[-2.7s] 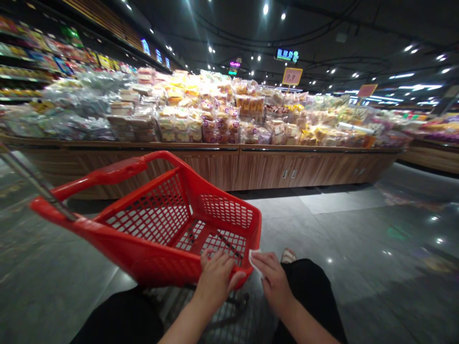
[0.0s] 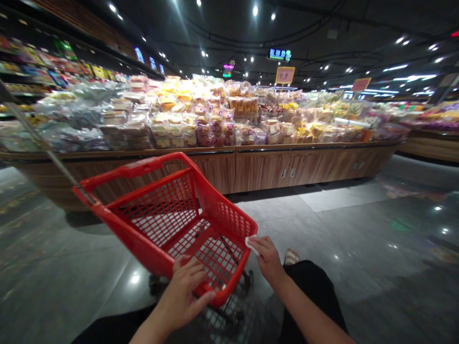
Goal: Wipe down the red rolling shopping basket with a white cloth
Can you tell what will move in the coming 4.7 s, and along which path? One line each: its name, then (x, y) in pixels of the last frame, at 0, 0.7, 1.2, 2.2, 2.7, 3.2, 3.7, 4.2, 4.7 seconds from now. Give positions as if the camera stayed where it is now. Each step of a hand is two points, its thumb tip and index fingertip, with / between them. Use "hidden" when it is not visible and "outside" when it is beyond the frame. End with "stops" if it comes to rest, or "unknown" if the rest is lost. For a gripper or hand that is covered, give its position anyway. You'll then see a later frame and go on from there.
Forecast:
red rolling shopping basket: (185, 226) (185, 226) (185, 229) (187, 230) (192, 231) stops
white cloth: (250, 244) (248, 247) (248, 254) (247, 258) (255, 255) (242, 266) (236, 254) (234, 247) (230, 257)
left hand: (212, 293)/(206, 287) (236, 275)/(234, 281) (226, 288)/(225, 298) (213, 304)/(212, 312) (203, 303)/(201, 313) (220, 287)/(217, 289) (224, 276)/(223, 284) (220, 286)/(218, 292) (218, 292)/(212, 299)
right hand: (260, 254)/(245, 243) (258, 257)/(244, 245) (260, 269)/(244, 255) (262, 273)/(243, 260) (266, 267)/(251, 258) (254, 278)/(237, 269) (248, 265)/(232, 260) (245, 257)/(230, 254) (241, 268)/(225, 266)

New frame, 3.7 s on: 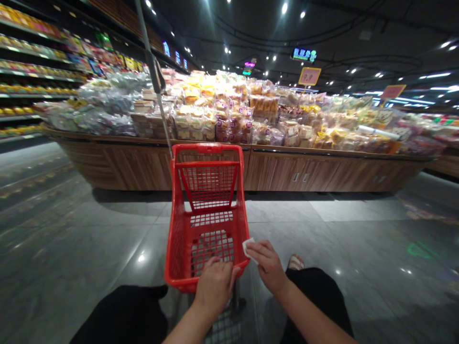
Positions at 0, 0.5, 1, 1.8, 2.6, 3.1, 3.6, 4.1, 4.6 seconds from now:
white cloth: (248, 247) (247, 241) (243, 249) (242, 239) (236, 242) (240, 233) (241, 229) (240, 229) (238, 232)
left hand: (235, 267)/(233, 274) (231, 275)/(228, 280) (229, 280)/(223, 286) (217, 291)/(207, 298) (227, 268)/(226, 265) (225, 267)/(225, 272) (218, 270)/(220, 271) (205, 274)/(209, 273) (200, 275)/(203, 274)
right hand: (259, 260)/(244, 253) (257, 252)/(243, 247) (253, 262)/(238, 256) (253, 252)/(237, 248) (247, 249)/(231, 244) (246, 244)/(232, 240) (245, 239)/(231, 235) (246, 237)/(232, 232) (246, 238)/(232, 231)

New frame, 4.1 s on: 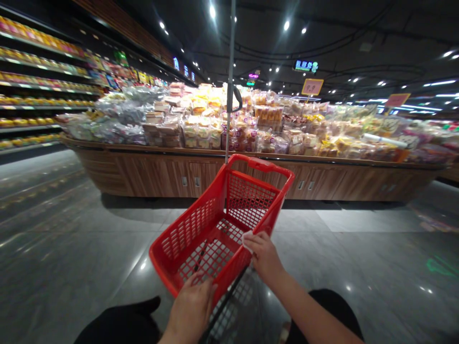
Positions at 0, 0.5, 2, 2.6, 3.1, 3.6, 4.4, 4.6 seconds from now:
red rolling shopping basket: (222, 228) (224, 230) (221, 230) (217, 231) (214, 233) (208, 233) (204, 233) (202, 234)
white cloth: (247, 239) (245, 242) (269, 215) (263, 222) (278, 215) (285, 214) (296, 208) (281, 222)
left hand: (212, 286)/(215, 285) (207, 286)/(209, 285) (224, 246)/(222, 254) (217, 249)/(214, 256) (211, 252)/(209, 259) (203, 253)/(203, 260) (192, 253)/(191, 258) (204, 242)/(202, 241)
right hand: (253, 247)/(239, 242) (253, 248)/(239, 241) (272, 225)/(259, 217) (271, 227)/(258, 220) (283, 221)/(273, 213) (292, 222)/(280, 212) (304, 223)/(289, 209) (292, 231)/(276, 216)

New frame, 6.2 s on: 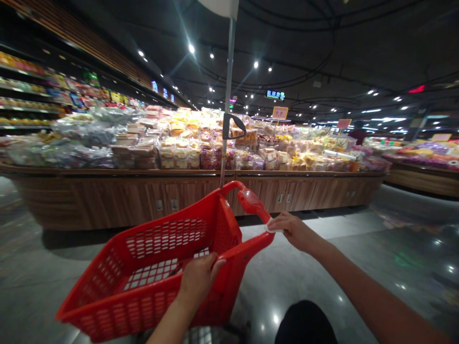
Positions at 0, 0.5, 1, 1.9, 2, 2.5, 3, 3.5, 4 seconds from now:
red rolling shopping basket: (168, 265) (167, 265) (169, 263) (179, 264) (179, 263) (179, 260) (180, 261) (186, 257) (187, 256)
white cloth: (272, 227) (255, 213) (260, 223) (271, 245) (271, 244) (273, 241) (265, 240) (262, 232) (255, 232)
left hand: (222, 258)/(216, 263) (217, 262)/(212, 267) (216, 263)/(212, 268) (236, 262)/(230, 245) (240, 254)/(236, 249) (239, 254)/(235, 250) (231, 261)/(228, 257) (220, 269)/(219, 261) (235, 281)/(231, 257)
right hand: (284, 227)/(267, 231) (261, 219)/(259, 228) unknown

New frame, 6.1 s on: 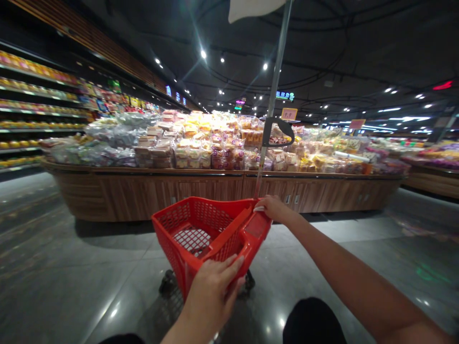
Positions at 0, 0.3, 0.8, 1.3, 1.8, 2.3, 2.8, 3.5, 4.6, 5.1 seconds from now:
red rolling shopping basket: (209, 239) (210, 239) (212, 239) (216, 237) (219, 236) (218, 238) (218, 239) (218, 236) (217, 233) (218, 232)
white cloth: hidden (255, 223) (254, 234) (253, 252) (255, 253) (268, 232) (268, 236) (266, 246) (255, 223) (270, 228)
left hand: (239, 281)/(246, 261) (239, 281)/(245, 262) (235, 282)/(242, 262) (229, 285)/(237, 263) (223, 287)/(232, 264) (211, 292)/(222, 268) (203, 292)/(215, 268) (232, 261)/(223, 242) (227, 261)/(221, 242) (225, 262)/(217, 242)

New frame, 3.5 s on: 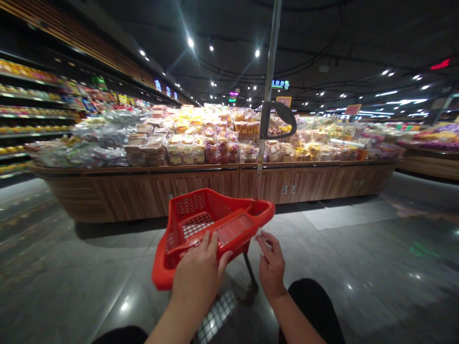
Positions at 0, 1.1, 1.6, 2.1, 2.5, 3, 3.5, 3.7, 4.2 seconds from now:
white cloth: (258, 235) (247, 214) (261, 218) (266, 217) (270, 216) (269, 223) (273, 220) (265, 224) (259, 222)
left hand: (224, 252)/(215, 234) (219, 253)/(212, 235) (217, 254)/(209, 235) (214, 250)/(207, 231) (213, 248)/(207, 230) (213, 247)/(206, 230) (210, 251)/(204, 231) (208, 250)/(203, 230) (203, 249)/(200, 229)
right hand: (265, 254)/(256, 240) (253, 214)/(250, 221) (261, 217)/(257, 223) unknown

